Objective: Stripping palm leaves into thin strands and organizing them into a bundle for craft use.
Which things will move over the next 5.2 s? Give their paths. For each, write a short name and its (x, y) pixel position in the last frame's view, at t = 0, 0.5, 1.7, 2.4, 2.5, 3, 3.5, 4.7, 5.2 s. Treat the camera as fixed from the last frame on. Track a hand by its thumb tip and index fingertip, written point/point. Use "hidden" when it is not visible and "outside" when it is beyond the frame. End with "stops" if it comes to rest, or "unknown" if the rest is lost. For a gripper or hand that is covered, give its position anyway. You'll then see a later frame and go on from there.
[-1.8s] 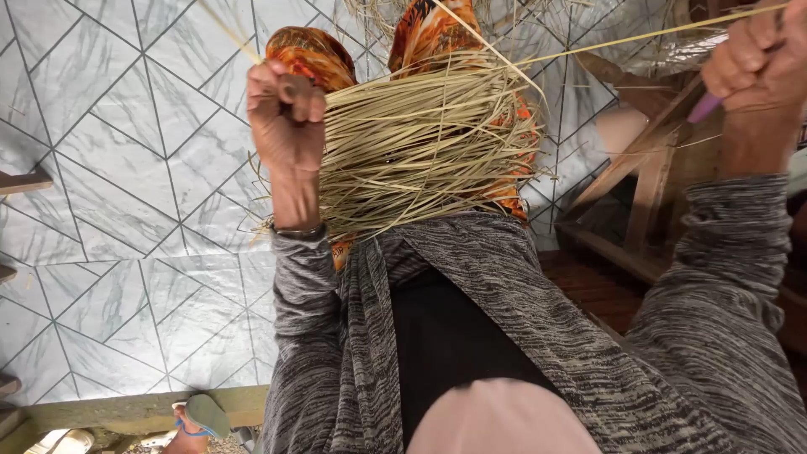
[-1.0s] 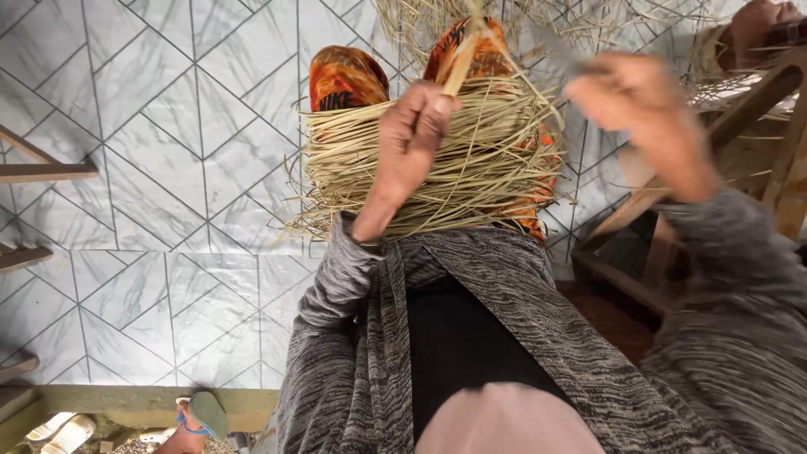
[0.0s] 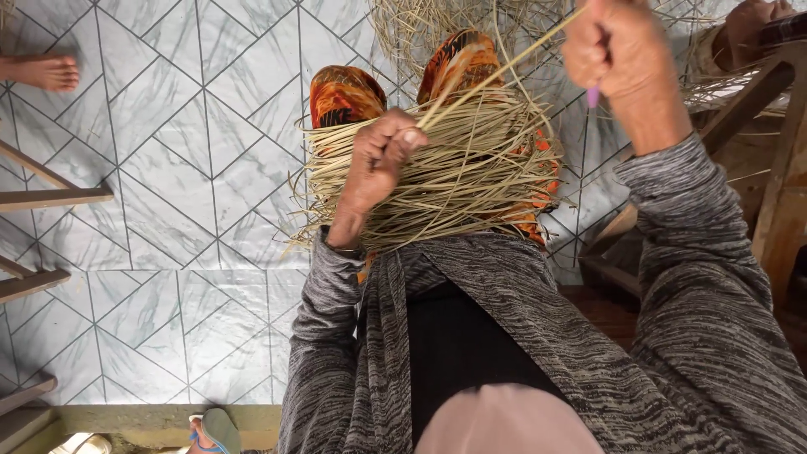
knife with purple handle: (598, 50) (701, 51) hidden (617, 143) (507, 159) (504, 98) (483, 84) (596, 93) (642, 78)
long palm leaf strip: (426, 121) (316, 104) (458, 172) (301, 117) (333, 84) (442, 99) (469, 92) (224, 98) (177, 97)
left hand: (414, 133)/(425, 142) (319, 121)/(316, 112) (446, 179)/(455, 187) (309, 120)/(316, 129) (336, 94)/(343, 99) (446, 115)/(451, 114) (452, 98)/(462, 98) (213, 104)/(219, 120) (164, 106)/(176, 119)
right hand: (581, 3)/(594, 43) outside/(716, 17) (505, 144)/(512, 177) (617, 96)/(609, 128) (508, 158)/(510, 170) (500, 112)/(483, 137) (481, 93)/(472, 134) (610, 71)/(589, 110) (667, 45)/(633, 77)

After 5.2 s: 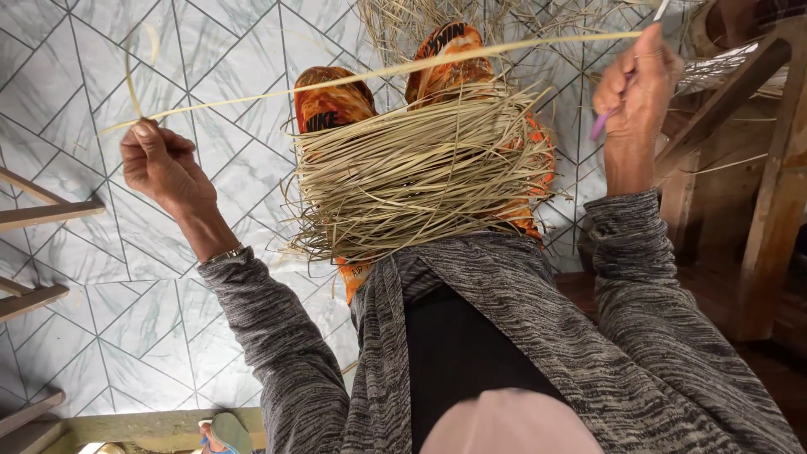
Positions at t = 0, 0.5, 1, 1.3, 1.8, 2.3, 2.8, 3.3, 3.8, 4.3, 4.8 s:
knife with purple handle: (633, 69) (456, 89) (513, 110) (570, 130) (518, 117) (468, 104) (544, 67) (558, 69) (525, 96) (533, 90) (575, 70)
long palm leaf strip: (149, 119) (412, 90) (400, 112) (376, 111) (337, 106) (440, 112) (491, 81) (503, 81) (494, 92) (501, 90) (518, 75)
left hand: (140, 125)/(154, 137) (414, 116)/(425, 108) (385, 122)/(397, 132) (365, 117)/(376, 126) (329, 112)/(343, 118) (416, 156)/(430, 159) (425, 164)/(435, 171) (427, 165)/(436, 174) (418, 160)/(428, 168) (421, 162)/(422, 167) (417, 157)/(415, 161)
right hand: (658, 35)/(623, 68) (453, 107)/(454, 118) (516, 89)/(517, 128) (595, 63)/(577, 110) unknown

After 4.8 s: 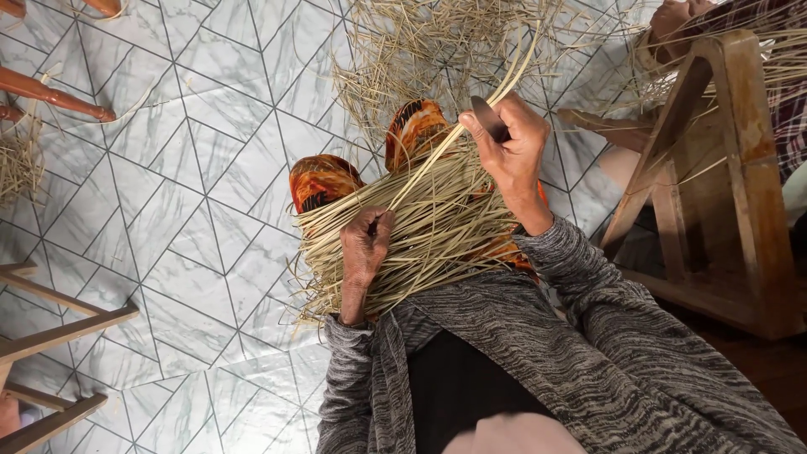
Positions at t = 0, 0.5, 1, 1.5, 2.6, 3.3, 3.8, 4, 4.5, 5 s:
knife with purple handle: (493, 122) (462, 151) (437, 175) (435, 177) (452, 175) (456, 190) (483, 196) (498, 187) (465, 194) (451, 210)
long palm leaf strip: (454, 134) (406, 159) (404, 167) (418, 155) (412, 177) (403, 180) (383, 176) (359, 175) (386, 199) (423, 192)
left hand: (390, 214)/(390, 218) (393, 204)/(402, 208) (393, 192)/(406, 194) (396, 193)/(401, 185) (410, 181)/(413, 178) (393, 182)/(399, 174) (371, 185)/(378, 173) (350, 187)/(357, 174) (377, 218)/(395, 216) (415, 239)/(434, 243)
right hand: (471, 113)/(486, 130) (429, 158)/(425, 153) (402, 189)/(415, 192) (407, 177)/(412, 184) (423, 169)/(425, 176) (438, 178)/(438, 185) (469, 179)/(466, 185) (483, 174)/(480, 177) (452, 180)/(440, 179) (415, 231)/(405, 231)

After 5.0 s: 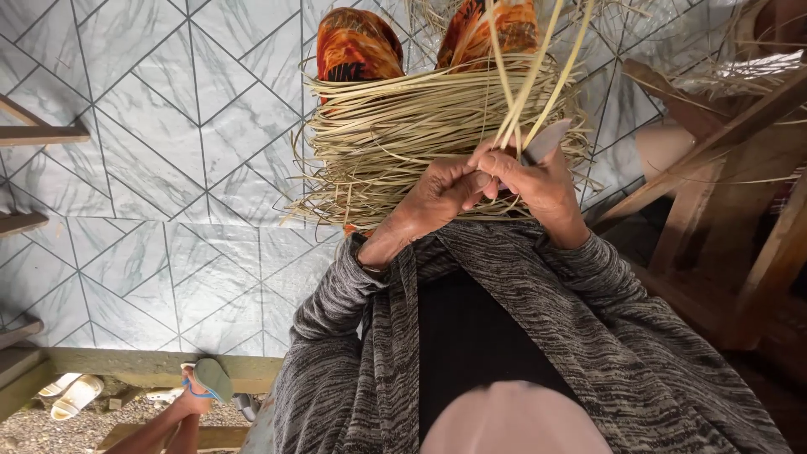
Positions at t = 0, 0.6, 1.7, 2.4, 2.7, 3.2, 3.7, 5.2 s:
knife with purple handle: (542, 146) (685, 97) (670, 135) (596, 127) (519, 133) (423, 140) (388, 193) (443, 140)
long palm leaf strip: (520, 111) (553, 146) (510, 166) (465, 181) (437, 174) (391, 178) hidden hidden
left hand: (488, 168)/(510, 181) (410, 220)/(421, 213) (364, 215)/(366, 221) (361, 215)/(367, 216) (364, 216)/(370, 213) (340, 207)/(347, 209) (299, 193)/(302, 192) (337, 173)/(328, 186)
right hand: (487, 157)/(472, 152) (660, 70)/(655, 71) (692, 81)/(677, 90) (584, 109)/(573, 128) unknown

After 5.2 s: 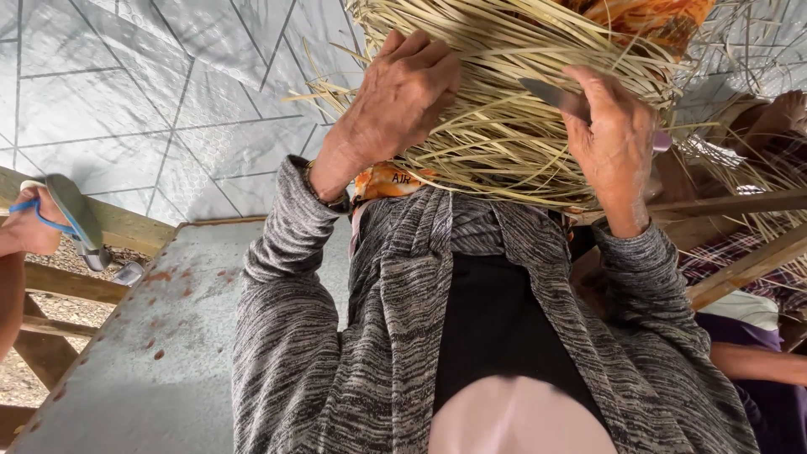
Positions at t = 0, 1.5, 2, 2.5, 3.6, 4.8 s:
knife with purple handle: (583, 108) (600, 179) (606, 174) (626, 187) (770, 184) (650, 195)
left hand: (450, 80)/(438, 94) (517, 185)/(534, 131) (537, 197)/(553, 125) (519, 155)/(527, 140) (543, 171)/(549, 110) (551, 154)/(553, 152)
right hand: (564, 96)/(570, 67) (567, 153)/(578, 153) (585, 151)/(597, 142) (614, 160)/(618, 168) (792, 163)/(754, 146) (625, 178)/(630, 163)

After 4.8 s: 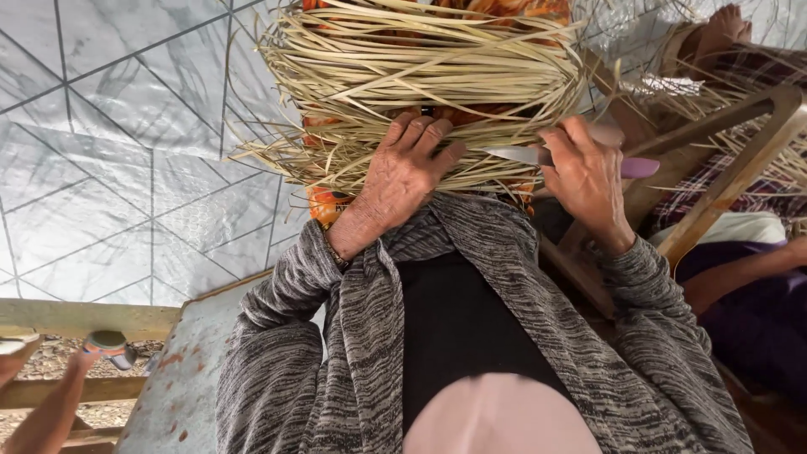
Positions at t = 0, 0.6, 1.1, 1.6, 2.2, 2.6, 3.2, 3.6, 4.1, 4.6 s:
knife with purple handle: (567, 160) (579, 182) (545, 119) (538, 145) (557, 215) (553, 219) (613, 130) (457, 73) (442, 82) (445, 76)
bundle of dried palm strands: (429, 95) (435, 98) (417, 101) (426, 106) (431, 104) (433, 103) (426, 104) (411, 102) (398, 103) (399, 100)
left hand: (455, 153)/(455, 151) (466, 181)/(466, 149) (461, 179)/(465, 138) (466, 171)/(462, 164) (465, 174)/(452, 175) (446, 188)/(442, 183) (442, 165)/(446, 165) (457, 175)/(451, 147) (447, 161)/(444, 144) (440, 139)/(439, 129)
right hand: (541, 151)/(540, 137) (547, 177)/(550, 161) (528, 113)/(520, 99) (525, 131)/(504, 117) (543, 218)/(535, 201) (539, 221)/(525, 201) (613, 92)/(585, 121) (427, 90)/(430, 44) (435, 89)/(433, 71) (427, 86)/(431, 69)

